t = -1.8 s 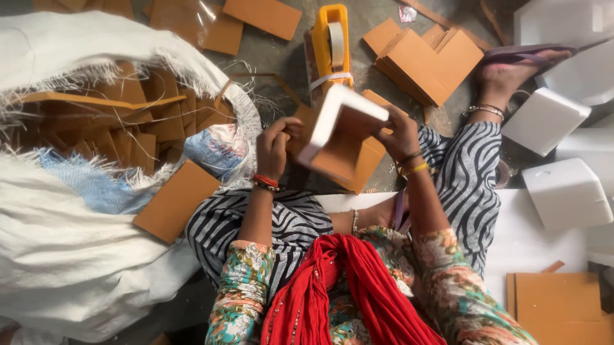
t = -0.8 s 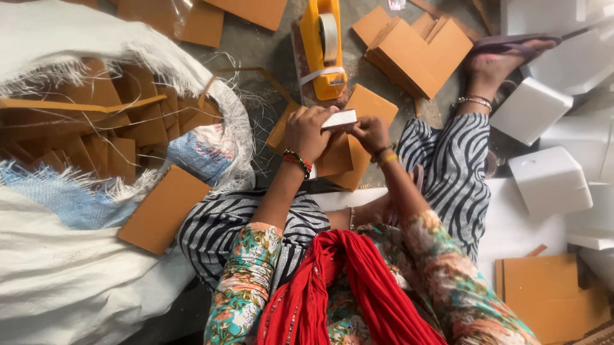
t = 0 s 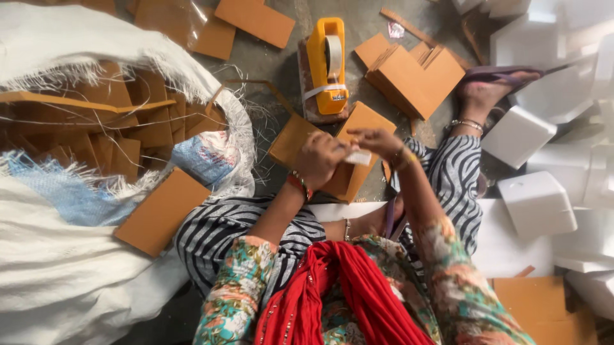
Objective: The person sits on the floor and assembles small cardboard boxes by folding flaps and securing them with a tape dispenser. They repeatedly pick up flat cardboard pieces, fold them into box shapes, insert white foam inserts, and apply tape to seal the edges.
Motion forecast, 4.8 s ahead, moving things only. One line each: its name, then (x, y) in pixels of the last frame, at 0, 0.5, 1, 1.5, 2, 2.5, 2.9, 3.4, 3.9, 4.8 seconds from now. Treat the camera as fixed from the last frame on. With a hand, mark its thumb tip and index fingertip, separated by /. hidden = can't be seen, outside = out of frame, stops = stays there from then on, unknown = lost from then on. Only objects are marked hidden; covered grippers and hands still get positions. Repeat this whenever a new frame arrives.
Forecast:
white foam corner covered with cardboard: (343, 165) (338, 141) (327, 152) (332, 154) (330, 157) (381, 179) (343, 158) (348, 158) (349, 158) (373, 179)
left hand: (340, 152)/(357, 145) (315, 128)/(309, 116) (332, 136)/(334, 121) (334, 142)/(335, 120) (323, 140)/(336, 124) (365, 173)/(371, 154) (332, 141)/(321, 123) (325, 137)/(321, 126) (335, 138)/(323, 128) (370, 209)/(376, 181)
right hand: (355, 145)/(349, 137) (364, 143)/(367, 128) (335, 79)/(341, 83) (343, 140)/(349, 142) (334, 109)/(335, 111) (403, 156)/(389, 144) (361, 118)/(363, 116) (327, 84)/(332, 85) (346, 140)/(367, 106) (377, 179)/(380, 156)

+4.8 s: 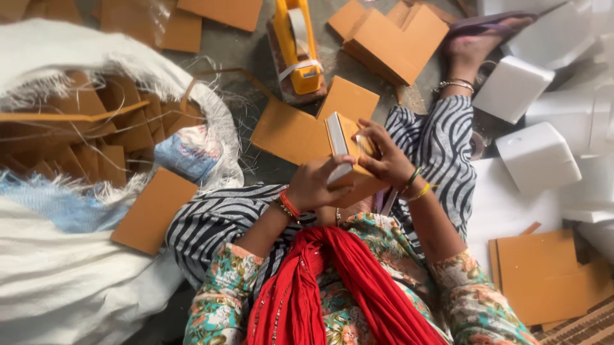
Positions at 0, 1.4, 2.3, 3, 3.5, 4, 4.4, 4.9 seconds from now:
white foam corner insert: (513, 89) (513, 89) (324, 135) (329, 142) (334, 143) (315, 169) (312, 125) (332, 126)
L-shaped brown cardboard piece: (400, 45) (400, 45) (400, 45) (400, 45) (384, 52) (338, 133) (335, 150) (326, 145)
left hand: (355, 190)/(356, 161) (307, 147)/(307, 143) (282, 145)/(260, 118) (322, 141)/(312, 109) (315, 143)/(314, 108) (305, 138)/(301, 108) (307, 132)/(302, 105) (322, 136)/(308, 106)
right hand: (360, 158)/(360, 134) (506, 88)/(551, 58) (354, 128)/(363, 110) (342, 119)/(339, 113) (394, 87)/(393, 74) (349, 165)/(335, 148) (338, 173)/(315, 154) (316, 159)/(312, 149)

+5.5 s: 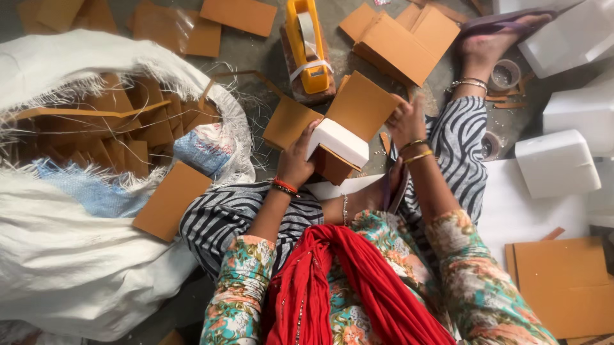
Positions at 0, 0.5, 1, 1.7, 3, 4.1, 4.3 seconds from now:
white foam corner insert: (340, 144) (312, 133) (315, 123) (318, 127) (321, 124) (328, 127) (332, 128)
L-shaped brown cardboard piece: (335, 166) (317, 164) (312, 150) (316, 155) (319, 151) stops
L-shaped brown cardboard piece: (357, 110) (303, 123) hidden hidden hidden hidden hidden
left hand: (309, 154)/(314, 118) (319, 135)/(302, 113) (316, 124)/(308, 114) (305, 139)/(313, 116) (322, 126)/(319, 110) (315, 137)/(325, 117) (317, 137)/(332, 118)
right hand: (422, 102)/(397, 102) (330, 120)/(332, 124) (325, 85)/(331, 96) (321, 95)/(318, 96) (331, 108)/(328, 98) (322, 90)/(321, 95) (334, 111)/(334, 111)

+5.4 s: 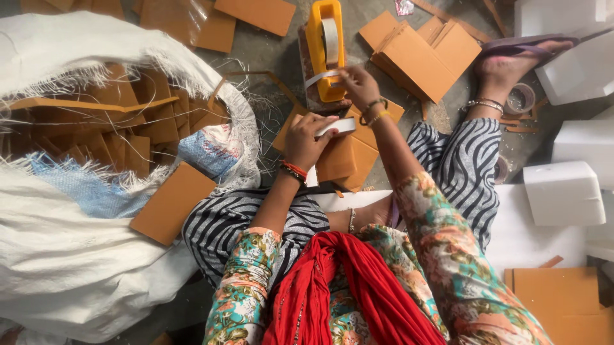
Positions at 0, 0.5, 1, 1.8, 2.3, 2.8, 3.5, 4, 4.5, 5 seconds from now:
white foam corner insert: (336, 129) (338, 129) (338, 128) (359, 163) hidden hidden (350, 133) (388, 184) hidden hidden
white foam corner insert: (563, 194) (563, 194) (563, 194) (563, 194) (563, 194) (563, 194) (563, 194) (563, 194) (586, 193) (609, 193)
L-shaped brown cardboard piece: hidden hidden hidden (383, 164) (360, 151) (366, 148) (377, 157) (410, 210) hidden hidden
left hand: (338, 132)/(337, 118) (341, 133)/(338, 117) (327, 137)/(337, 116) (346, 139)/(335, 110) (332, 134)/(328, 123) (353, 132)/(340, 117) (364, 158)/(357, 129) (374, 239)/(397, 195) (321, 149)/(318, 140) (318, 160)/(305, 134)
right hand: (342, 72)/(342, 73) (347, 137)/(349, 141) (338, 93)/(336, 99) (405, 137)/(398, 129) (348, 77)/(353, 74) (356, 136)/(363, 113) (373, 101)/(366, 106) (402, 167)/(393, 165) (404, 126)/(404, 117) outside

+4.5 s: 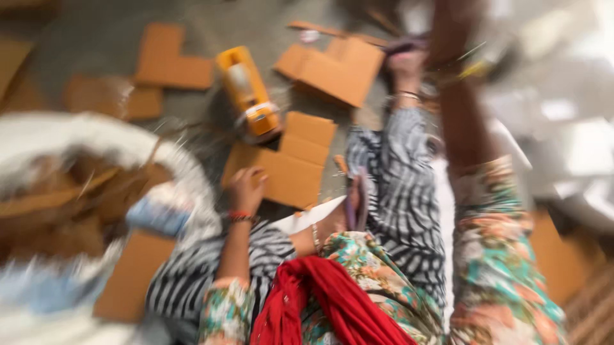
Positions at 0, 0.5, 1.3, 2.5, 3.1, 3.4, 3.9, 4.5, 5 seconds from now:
white foam corner insert: (497, 133) (511, 128) (290, 158) (285, 166) (284, 148) (283, 146) (294, 150) (288, 155) (270, 166)
L-shaped brown cardboard piece: (336, 72) (336, 72) hidden (318, 80) (300, 156) (308, 152) (295, 173) (293, 176) (284, 183)
L-shaped brown cardboard piece: (286, 165) (286, 165) (286, 165) (286, 165) (286, 165) (286, 165) (286, 165) (286, 165) (272, 152)
left hand: (264, 178)/(259, 171) (270, 189)/(249, 170) (251, 176)/(221, 156) (270, 170)/(257, 141) (276, 167)/(267, 147) (273, 169)/(262, 154) (272, 152)/(269, 136) (270, 172)/(264, 138) (265, 184)/(243, 149)
right hand: (327, 132)/(324, 125) (532, 131)/(550, 122) (303, 142)/(301, 123) (336, 105)/(333, 98) (320, 189)/(295, 174) (319, 183)/(296, 168) (309, 202)/(283, 178) (312, 198)/(314, 194) (290, 156)/(290, 158)

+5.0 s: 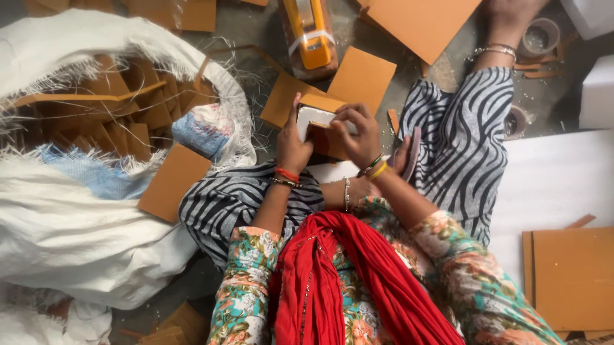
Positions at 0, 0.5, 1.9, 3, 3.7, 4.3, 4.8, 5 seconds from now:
white foam corner insert: (319, 119) (313, 104) (329, 102) (316, 96) (332, 95) (352, 105) (315, 73) (320, 95)
L-shaped brown cardboard piece: (328, 142) (319, 134) (328, 131) (315, 129) (329, 131) (340, 134) (329, 105) (337, 115)
L-shaped brown cardboard piece: (324, 102) hidden hidden hidden hidden hidden (272, 91) (283, 115)
left hand: (309, 136)/(295, 93) (309, 99)/(305, 93) (304, 113)/(314, 93) (318, 104)/(314, 83) (322, 104)/(319, 84) (320, 108)/(338, 94) (300, 94)/(278, 81) (292, 98)/(289, 79)
right hand: (344, 115)/(343, 116) (329, 53)/(329, 48) (339, 87)/(339, 87) (331, 31)/(331, 35) (347, 104)/(356, 95) (356, 87)/(349, 88) (370, 84)/(374, 60) (355, 77)/(358, 55)

